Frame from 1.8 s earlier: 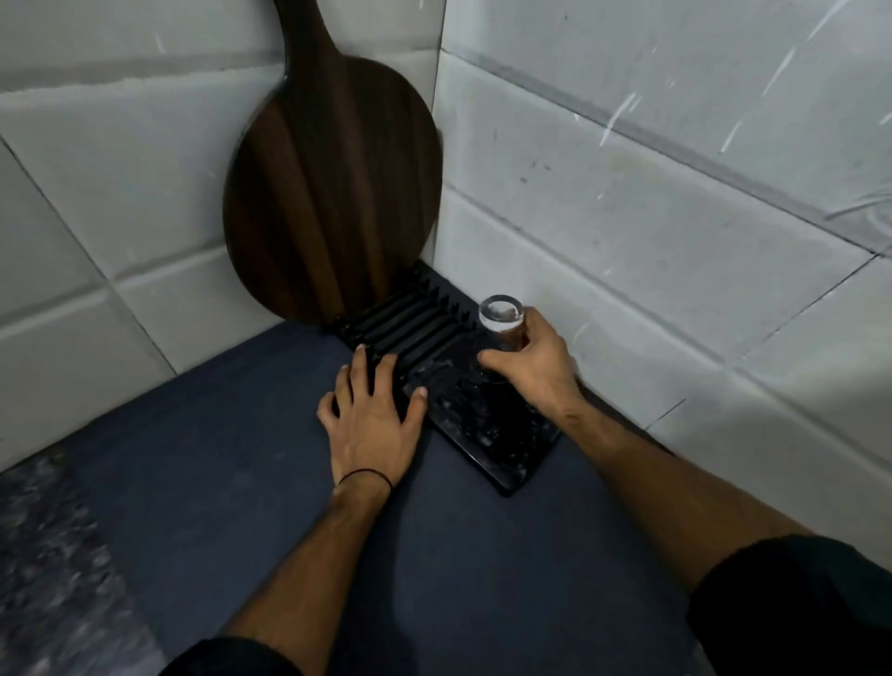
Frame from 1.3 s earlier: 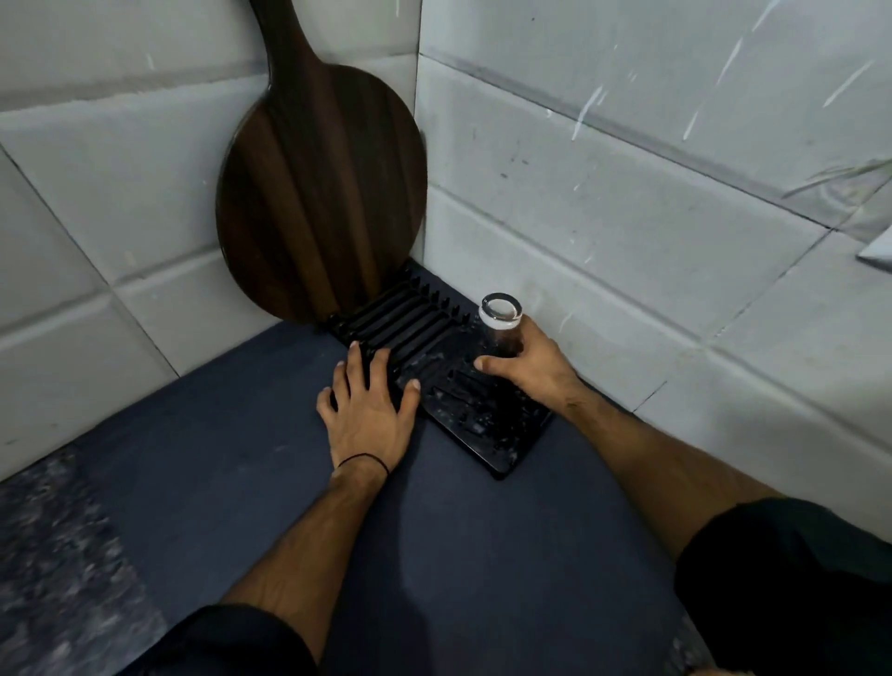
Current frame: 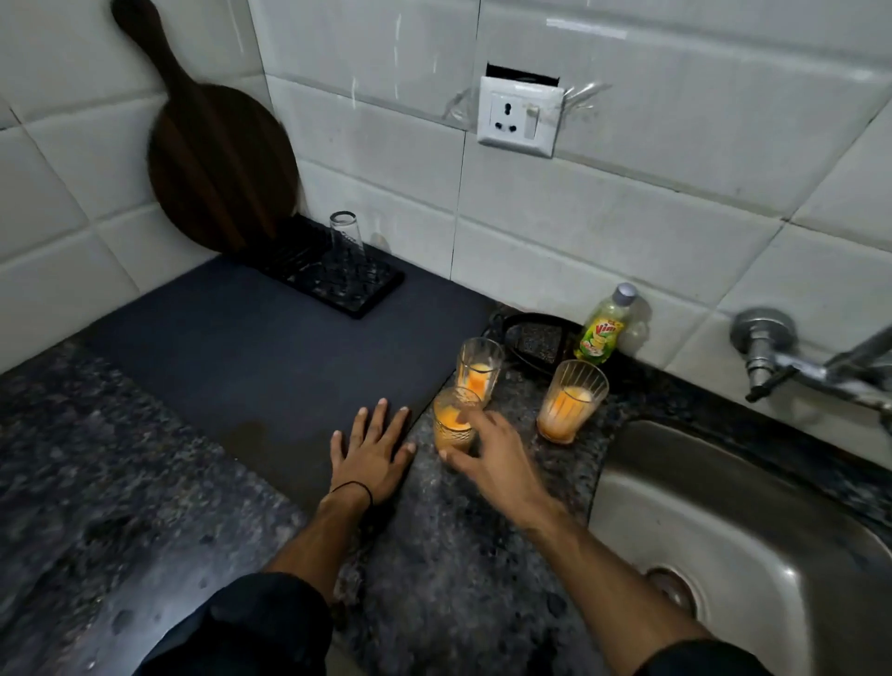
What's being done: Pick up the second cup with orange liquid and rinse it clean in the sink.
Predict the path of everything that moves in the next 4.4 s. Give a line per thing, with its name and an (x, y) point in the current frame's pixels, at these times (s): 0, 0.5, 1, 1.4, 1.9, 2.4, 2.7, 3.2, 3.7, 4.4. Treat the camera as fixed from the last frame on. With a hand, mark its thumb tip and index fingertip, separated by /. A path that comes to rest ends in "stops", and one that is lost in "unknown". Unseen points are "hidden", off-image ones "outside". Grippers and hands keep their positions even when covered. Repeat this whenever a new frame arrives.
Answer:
patterned drinking glass: (454, 421) (485, 431) (698, 513) (863, 495) (883, 488) (875, 484) (885, 482) (847, 473) stops
metal tap lever handle: (765, 383) (765, 383) (765, 383) (776, 371) (762, 373) (781, 373) (779, 374) stops
left hand: (411, 440)/(403, 404) (389, 422)/(400, 411) (665, 446)/(687, 455) (810, 380)/(769, 369) (776, 383)/(755, 381) (811, 373)/(791, 395) (795, 368)/(789, 397) (835, 534)/(862, 509) (868, 520)/(853, 466) (849, 506)/(838, 459)
right hand: (441, 449)/(452, 417) (466, 442)/(482, 453) (675, 517)/(707, 529) (835, 496)/(876, 501) (858, 493)/(887, 492) (853, 491)/(873, 488) (858, 486)/(887, 491) (860, 501)/(858, 479) (833, 462)/(823, 485) (837, 418)/(814, 442)

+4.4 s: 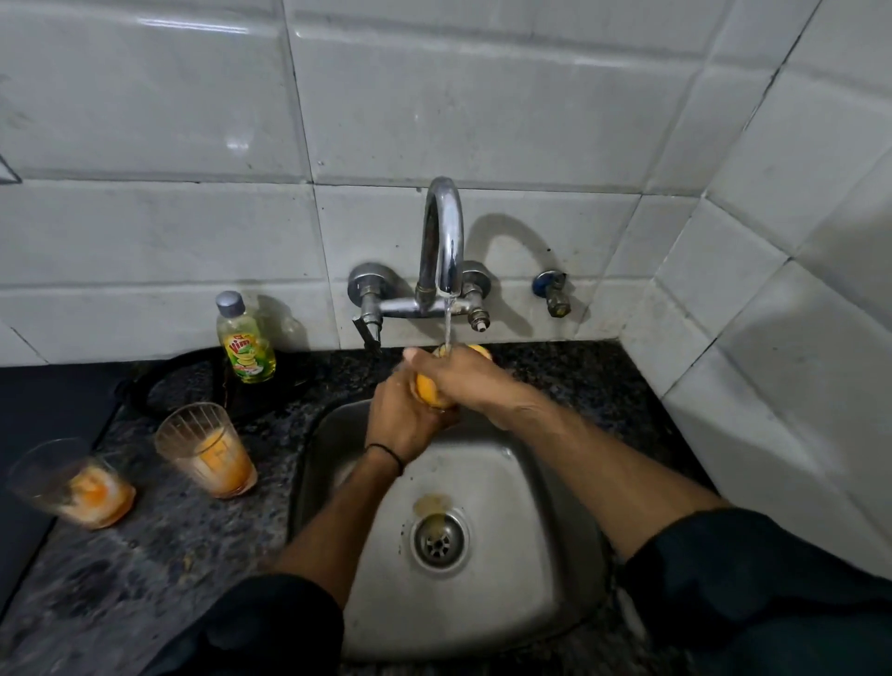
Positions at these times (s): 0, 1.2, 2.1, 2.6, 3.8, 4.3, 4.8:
patterned drinking glass: (442, 382) (418, 409) (427, 424) (418, 423) (440, 429) (451, 428) (437, 408)
left hand: (456, 410)/(438, 374) (432, 450)/(419, 411) (432, 459)/(418, 411) (443, 460)/(427, 414) (418, 396)/(435, 423) (470, 457)/(466, 432) (441, 431)/(422, 405)
right hand: (400, 351)/(410, 373) (398, 388)/(400, 405) (400, 389)/(406, 411) (408, 405)/(404, 413) (415, 398)/(416, 420) (427, 381)/(437, 426) (426, 364)/(424, 403)

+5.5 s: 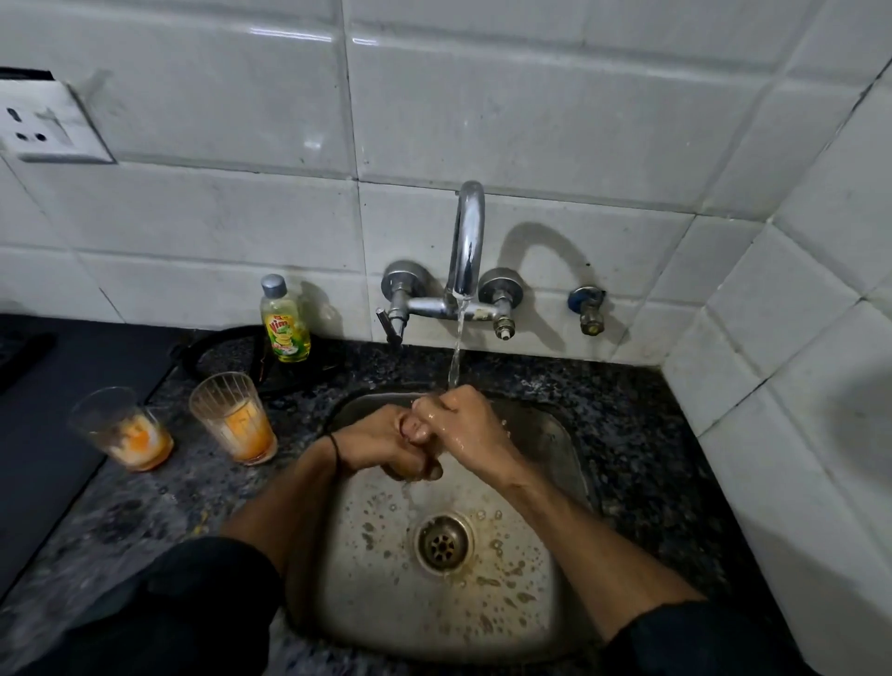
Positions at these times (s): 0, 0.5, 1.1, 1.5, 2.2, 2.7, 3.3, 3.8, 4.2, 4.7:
patterned drinking glass: (417, 442) (443, 416) (433, 424) (425, 407) (450, 407) (435, 431) (434, 434) (437, 447) (433, 437) (416, 414)
left hand: (431, 473)/(434, 457) (446, 441)/(443, 398) (418, 465)/(441, 423) (441, 401)/(436, 404) (479, 427)/(455, 405) (463, 450)/(465, 435) (462, 448)/(442, 408) (467, 467)/(461, 447) (456, 449)/(449, 430) (415, 377)/(425, 393)
right hand: (417, 400)/(419, 432) (434, 374)/(424, 404) (469, 452)/(424, 435) (437, 381)/(430, 392) (456, 342)/(459, 381) (423, 355)/(433, 398) (432, 372)/(434, 416) (432, 370)/(431, 406) (448, 364)/(443, 407) (434, 456)/(400, 424)

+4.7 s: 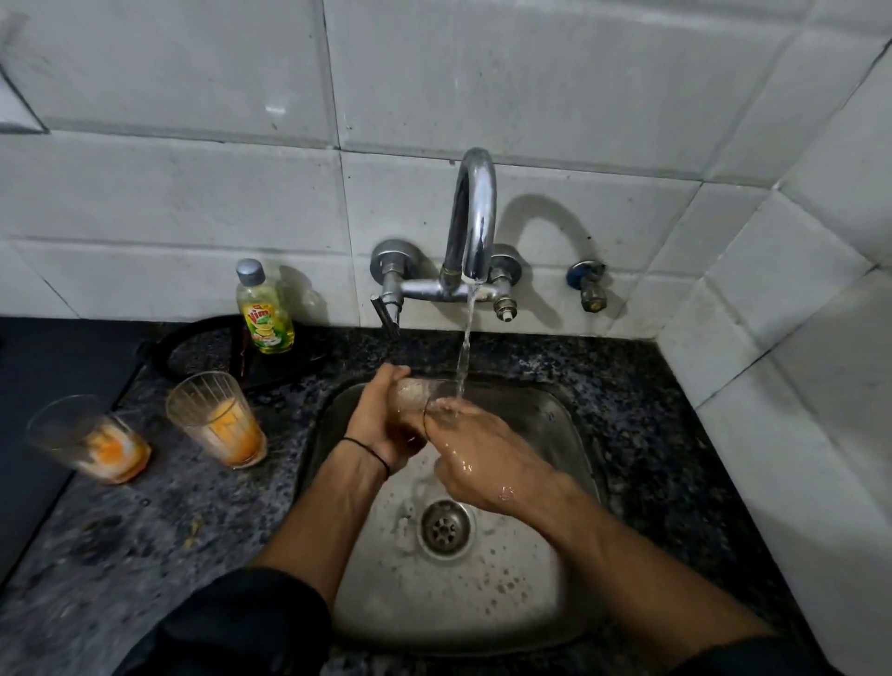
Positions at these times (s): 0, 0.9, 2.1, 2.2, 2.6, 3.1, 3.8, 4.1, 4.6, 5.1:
patterned drinking glass: (420, 406) (434, 413) (437, 421) (428, 419) (468, 433) (446, 415) (442, 440) (449, 431) stops
left hand: (416, 366)/(426, 381) (439, 381)/(440, 388) unknown
right hand: (442, 449)/(404, 418) (411, 435)/(409, 416) (420, 443)/(423, 438) (435, 458)/(422, 436) (471, 472)/(450, 455) (450, 448)/(419, 389) (445, 480)/(417, 463) (422, 432)/(425, 431) (429, 453)/(427, 451) (417, 468)/(407, 441)

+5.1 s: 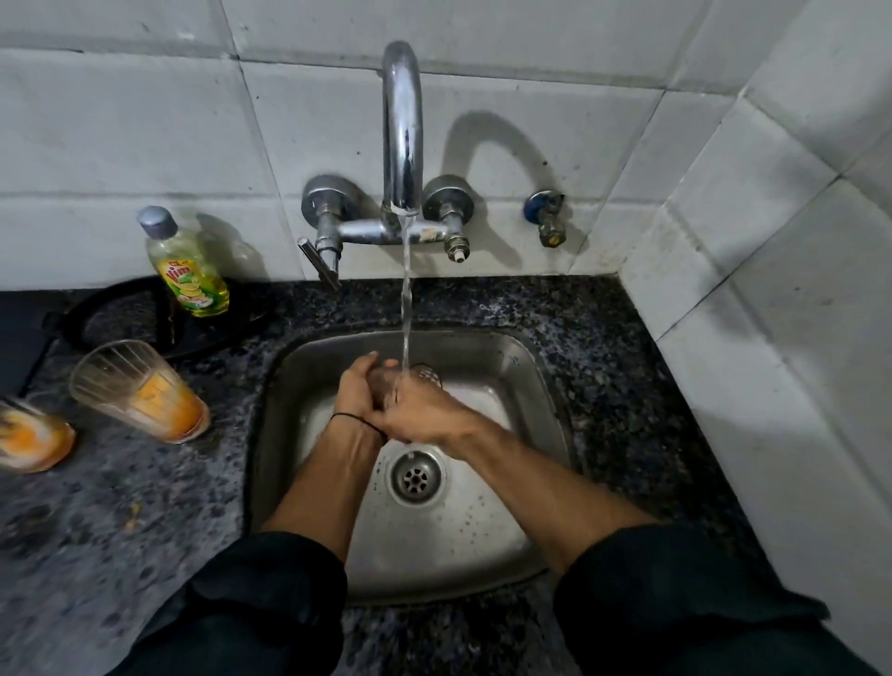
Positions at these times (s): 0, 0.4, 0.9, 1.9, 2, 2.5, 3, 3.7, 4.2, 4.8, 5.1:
patterned drinking glass: (404, 387) (406, 405) (419, 378) (396, 385) (388, 382) (408, 401) (427, 375) (396, 375) (404, 375) (385, 358) (397, 355)
left hand: (376, 356)/(393, 368) (391, 362)/(404, 376) (415, 334)/(417, 331) (372, 334)/(419, 361) (368, 362)/(416, 373) (384, 357)/(437, 379) (434, 353)/(457, 382) (439, 386)/(423, 369) (419, 373)/(413, 360) (391, 394)/(401, 342) (347, 271)/(328, 272)
right hand: (372, 425)/(361, 398) (420, 441)/(378, 399) (444, 364)/(410, 366) (404, 350)/(381, 362) (387, 359)/(383, 349) (405, 324)/(385, 353) (432, 314)/(411, 338) (409, 376)/(378, 387) (378, 386)/(385, 379) (374, 378)/(364, 381) (387, 378)/(382, 385)

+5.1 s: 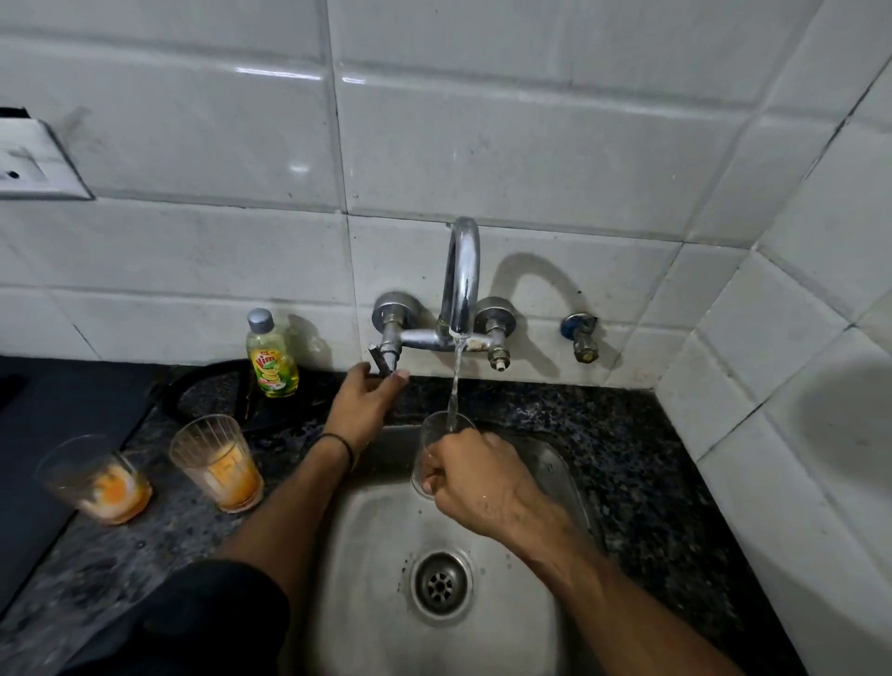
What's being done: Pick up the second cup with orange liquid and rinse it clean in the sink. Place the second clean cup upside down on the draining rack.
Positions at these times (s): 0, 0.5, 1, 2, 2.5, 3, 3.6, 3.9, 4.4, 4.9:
patterned drinking glass: (439, 452) (444, 448) (453, 445) (342, 493) outside outside outside outside stops
left hand: (403, 372)/(386, 370) (395, 377)/(374, 352) (483, 460)/(472, 421) (296, 462)/(314, 455) outside outside outside outside outside (93, 555)/(100, 537)
right hand: (429, 472)/(424, 478) (431, 469)/(417, 468) (482, 437)/(448, 436) (323, 490)/(306, 494) outside outside outside outside outside (180, 474)/(201, 438)

